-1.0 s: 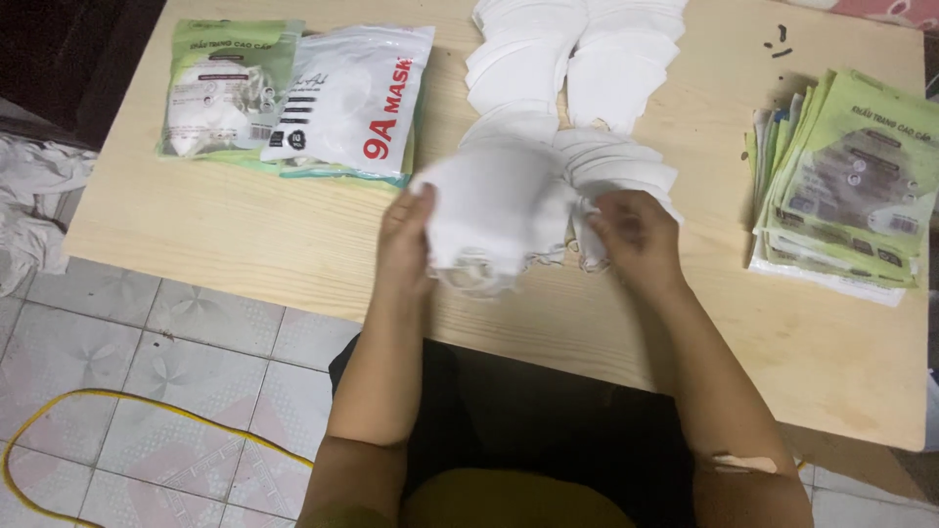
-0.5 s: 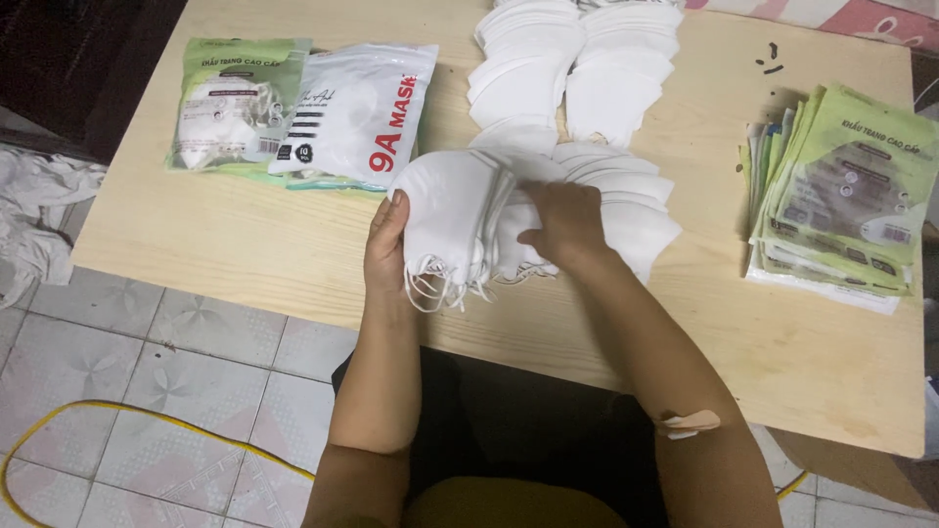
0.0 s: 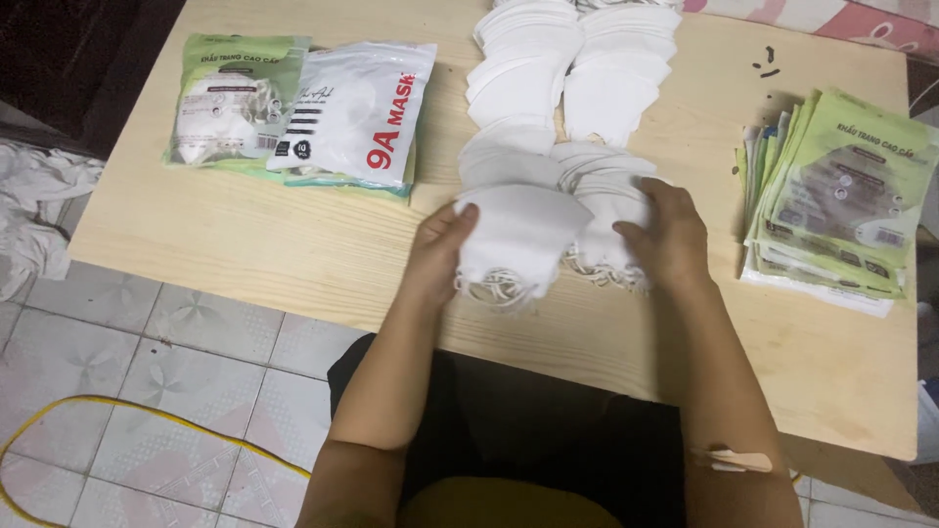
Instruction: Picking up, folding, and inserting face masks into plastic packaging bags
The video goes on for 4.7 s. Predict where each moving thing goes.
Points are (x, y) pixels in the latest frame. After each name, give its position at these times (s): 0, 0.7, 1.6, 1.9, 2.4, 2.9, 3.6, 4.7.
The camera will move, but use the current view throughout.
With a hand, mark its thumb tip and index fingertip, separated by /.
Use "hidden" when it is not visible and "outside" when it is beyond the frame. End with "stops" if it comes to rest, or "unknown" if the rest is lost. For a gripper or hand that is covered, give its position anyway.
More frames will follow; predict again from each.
stack of white face masks: (516, 239) (522, 231) (543, 250) (529, 242) (527, 240) (523, 238) (519, 250) (518, 261)
white folded face mask: (610, 232) (628, 224) (551, 249) hidden hidden hidden hidden hidden
white folded face mask: hidden hidden hidden (605, 230) (608, 231) (618, 236) (580, 262) (557, 240)
left hand: (475, 206)/(484, 197) (494, 206)/(500, 194) (516, 224)/(531, 214) (494, 214)/(508, 208) (494, 212)/(507, 205) (492, 208)/(504, 200) (507, 217)/(523, 214) (511, 223)/(522, 221)
right hand: (618, 225)/(641, 181) (664, 204)/(679, 198) (596, 217)/(603, 206) (620, 233)/(636, 198) (638, 218)/(652, 209) (659, 211)/(666, 207) (602, 221)/(606, 211) (604, 207)/(602, 204)

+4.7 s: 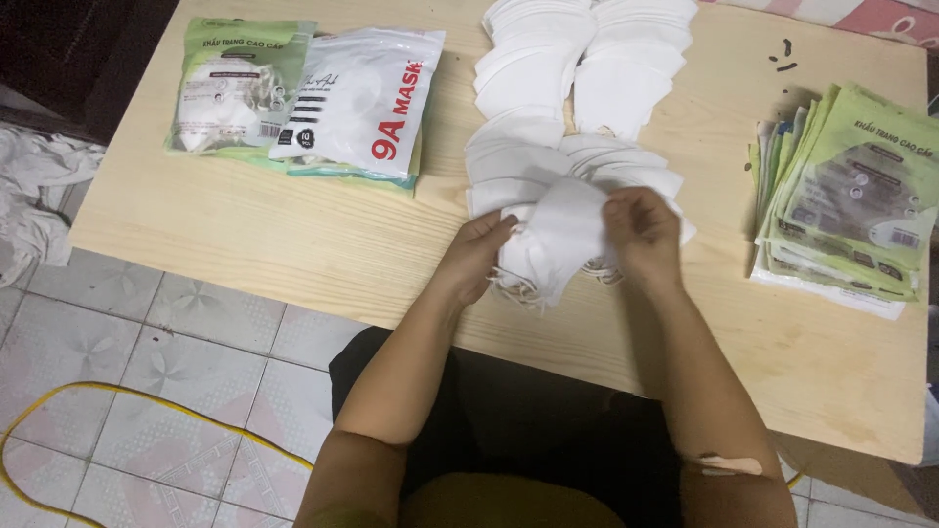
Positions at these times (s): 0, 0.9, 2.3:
stack of white face masks: (525, 255) (546, 257) (544, 256)
right hand: (615, 201)/(612, 199) (596, 207)/(595, 200) (564, 242)/(575, 229)

